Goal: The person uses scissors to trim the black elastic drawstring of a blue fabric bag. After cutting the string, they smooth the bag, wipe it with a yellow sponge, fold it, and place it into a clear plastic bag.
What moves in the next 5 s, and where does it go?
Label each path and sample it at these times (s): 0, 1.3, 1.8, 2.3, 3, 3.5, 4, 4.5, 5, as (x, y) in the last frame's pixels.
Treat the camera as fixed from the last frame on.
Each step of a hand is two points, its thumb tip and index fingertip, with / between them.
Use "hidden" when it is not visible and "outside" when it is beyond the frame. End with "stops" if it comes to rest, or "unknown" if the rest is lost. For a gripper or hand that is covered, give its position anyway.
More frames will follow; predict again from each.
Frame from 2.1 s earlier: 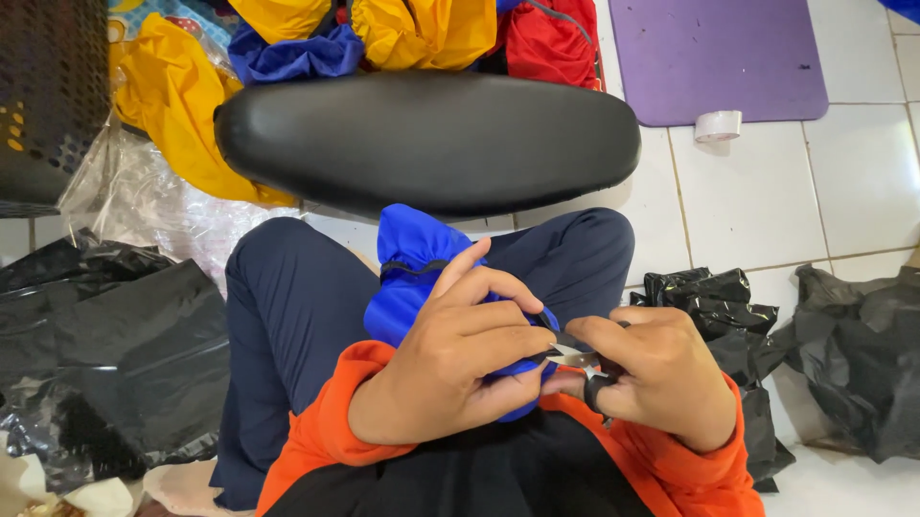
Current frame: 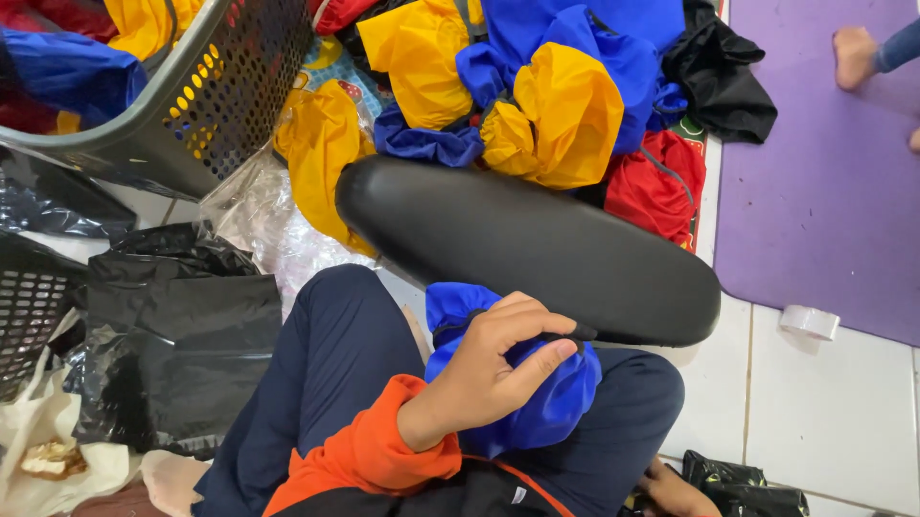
blue fabric bag with black elastic: (517, 376) (538, 313) (567, 334) (568, 334) (565, 335) (551, 330) (561, 378) (622, 383) (626, 336)
black-handled scissors: hidden hidden (704, 474) (678, 448) (667, 446) hidden hidden hidden hidden
left hand: (565, 352)/(570, 335) (516, 258)/(523, 225) (573, 319)/(590, 282) (564, 308)/(579, 270) (562, 312)/(578, 280) (593, 373)/(606, 369) (564, 380)/(565, 369) (462, 304)/(475, 278) (444, 264)/(455, 264)

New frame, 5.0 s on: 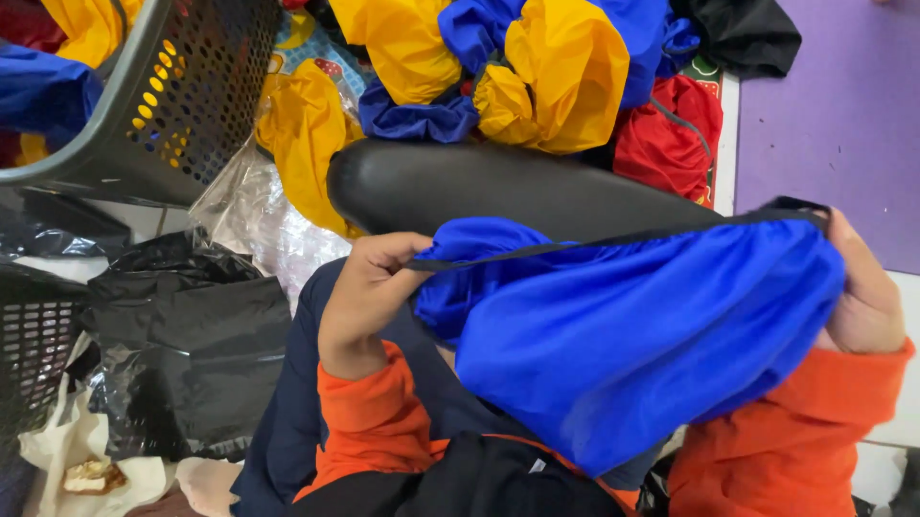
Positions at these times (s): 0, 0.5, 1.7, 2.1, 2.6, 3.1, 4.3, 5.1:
blue fabric bag with black elastic: (632, 330) (571, 307) (504, 220) (517, 220) (517, 223) (506, 225) (535, 204) (523, 226)
left hand: (432, 264)/(443, 263) (380, 265)/(407, 265) (277, 209)/(303, 203) (416, 196)/(414, 203) (453, 164)/(425, 175) (399, 202)/(389, 181) (351, 231)/(325, 216) (297, 242)/(310, 230)
right hand: (832, 222)/(796, 227) (750, 229)/(723, 218) (698, 211)/(694, 205) (632, 228)/(653, 208) (619, 224)/(637, 210) (541, 327)/(562, 272) (798, 275)/(831, 254) (758, 286)/(776, 261)

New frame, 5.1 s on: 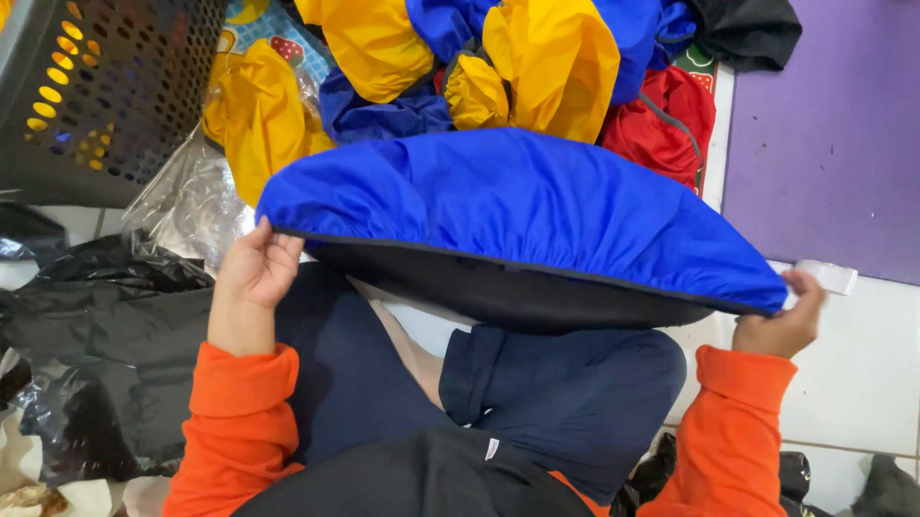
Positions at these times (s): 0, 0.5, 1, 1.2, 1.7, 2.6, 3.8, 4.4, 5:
blue fabric bag with black elastic: (517, 215) (499, 246) (502, 249) (508, 252) (501, 251) (480, 245) (516, 259) (507, 249) (481, 242)
yellow sponge: hidden hidden hidden hidden hidden hidden hidden (573, 275) (651, 270)
left hand: (265, 220)/(280, 207) (268, 236)/(287, 228) (484, 270)/(485, 223) (490, 259)/(485, 209) (510, 267)/(504, 215) (467, 237)/(453, 194) (539, 297)/(556, 287) (536, 304)/(532, 295) (540, 304)/(541, 256)
right hand: (766, 294)/(791, 271) (708, 357)/(731, 289) (587, 247)/(611, 213) (586, 241)/(604, 210) (528, 253)/(540, 218) (662, 270)/(687, 244) (655, 448)/(657, 431) (563, 278)/(573, 253) (636, 263)/(679, 259)

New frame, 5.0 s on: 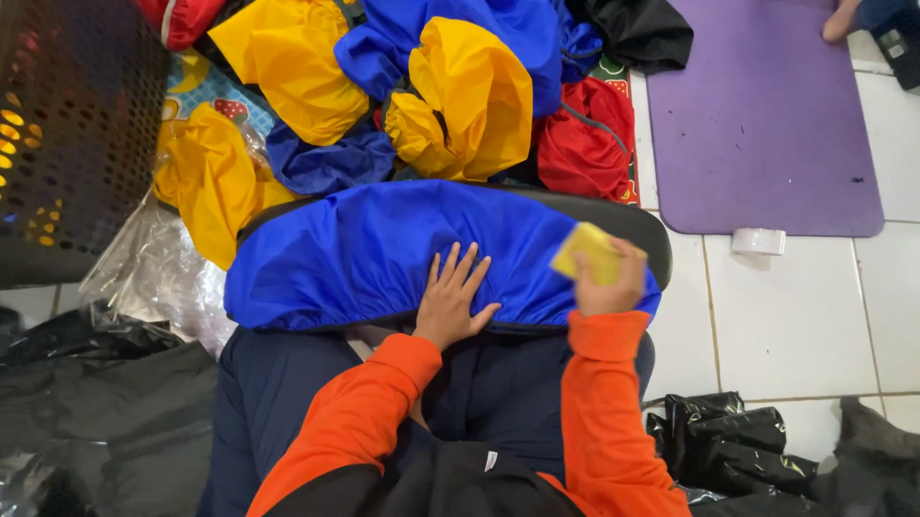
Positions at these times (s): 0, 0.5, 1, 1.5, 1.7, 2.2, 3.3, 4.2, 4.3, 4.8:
yellow sponge: (588, 254) (668, 253) (621, 234) (564, 222) (543, 240) (536, 243) (525, 303) (492, 277) (450, 277) (417, 230)
left hand: (497, 305)/(489, 259) (498, 311)/(483, 259) (495, 313)/(479, 259) (495, 316)/(480, 265) (496, 318)/(484, 269) (493, 316)/(475, 269) (500, 325)/(485, 267) (502, 321)/(481, 265) (494, 326)/(478, 286) (438, 288)/(380, 243)
right hand: (574, 251)/(608, 239) (665, 247)/(699, 249) (618, 230)/(643, 224) (560, 222)/(584, 208) (535, 239)/(566, 224) (518, 250)/(559, 220) (527, 312)/(534, 280) (485, 286)/(502, 258) (453, 284)/(452, 260) (412, 249)/(418, 218)

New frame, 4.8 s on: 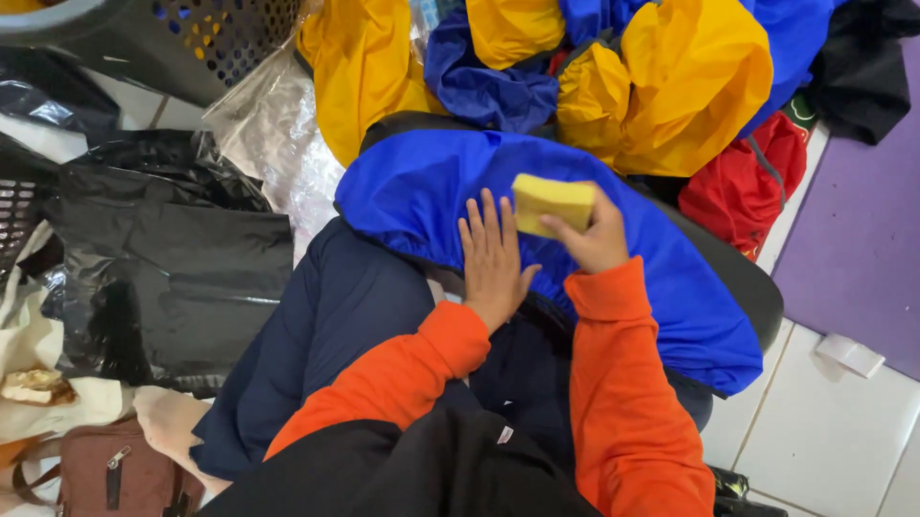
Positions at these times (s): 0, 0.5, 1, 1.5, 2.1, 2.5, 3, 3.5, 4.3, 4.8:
blue fabric bag with black elastic: (546, 244) (557, 234) (562, 231) (520, 237) (533, 252) (532, 253) (517, 247) (540, 248) (515, 212) (527, 222)
yellow sponge: (552, 205) (466, 191) (419, 176) (610, 245) (715, 368) (782, 427) (739, 397) (737, 393) stops
left hand: (535, 270)/(506, 201) (550, 272)/(521, 215) (540, 264)/(535, 234) (549, 264)/(554, 220) (580, 340)/(606, 306) (584, 348)/(591, 333) (578, 348)/(602, 337) (597, 365)/(623, 327) (598, 341)/(619, 326) (564, 254)/(570, 201)
right hand: (537, 223)/(559, 194) (453, 210)/(467, 172) (412, 197)/(424, 164) (594, 246)/(625, 245) (699, 362)/(735, 377) (783, 416)/(803, 435) (708, 376)/(700, 396) (758, 370)/(754, 353) (615, 286)/(641, 259) (581, 281)/(611, 250)

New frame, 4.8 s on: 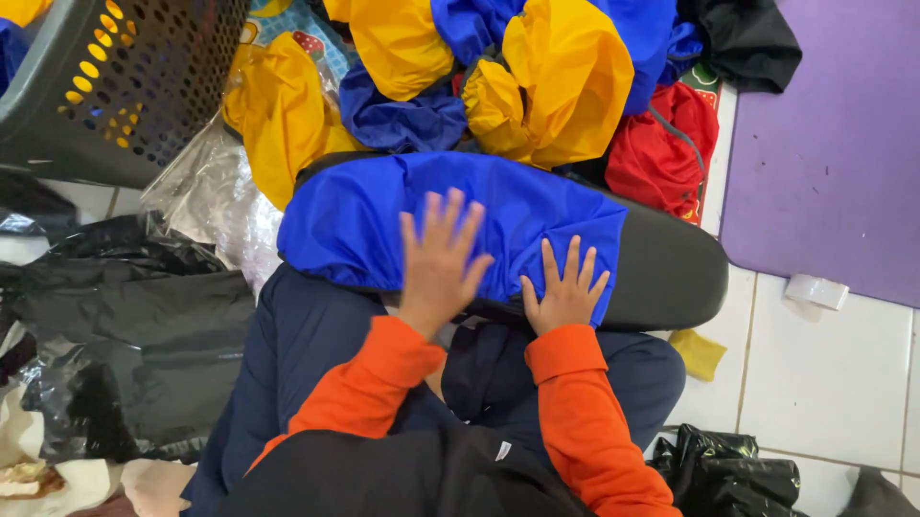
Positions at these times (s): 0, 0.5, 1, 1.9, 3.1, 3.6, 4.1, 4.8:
blue fabric bag with black elastic: (460, 233) (454, 227) (463, 229) (465, 230) (483, 235) (509, 243) (510, 243) (489, 233)
left hand: (491, 257)/(480, 206) (331, 229)/(279, 215) (340, 229)/(273, 214) (354, 251)/(312, 207) (412, 257)/(382, 224) (513, 306)/(531, 273) (538, 339)/(547, 290) (525, 338)/(519, 329)
right hand: (524, 278)/(543, 242) (525, 273)/(545, 237) (375, 254)/(383, 193) (393, 155)/(387, 121) (430, 220)/(418, 181) (545, 284)/(576, 253) (577, 312)/(603, 296) (506, 294)/(491, 271)

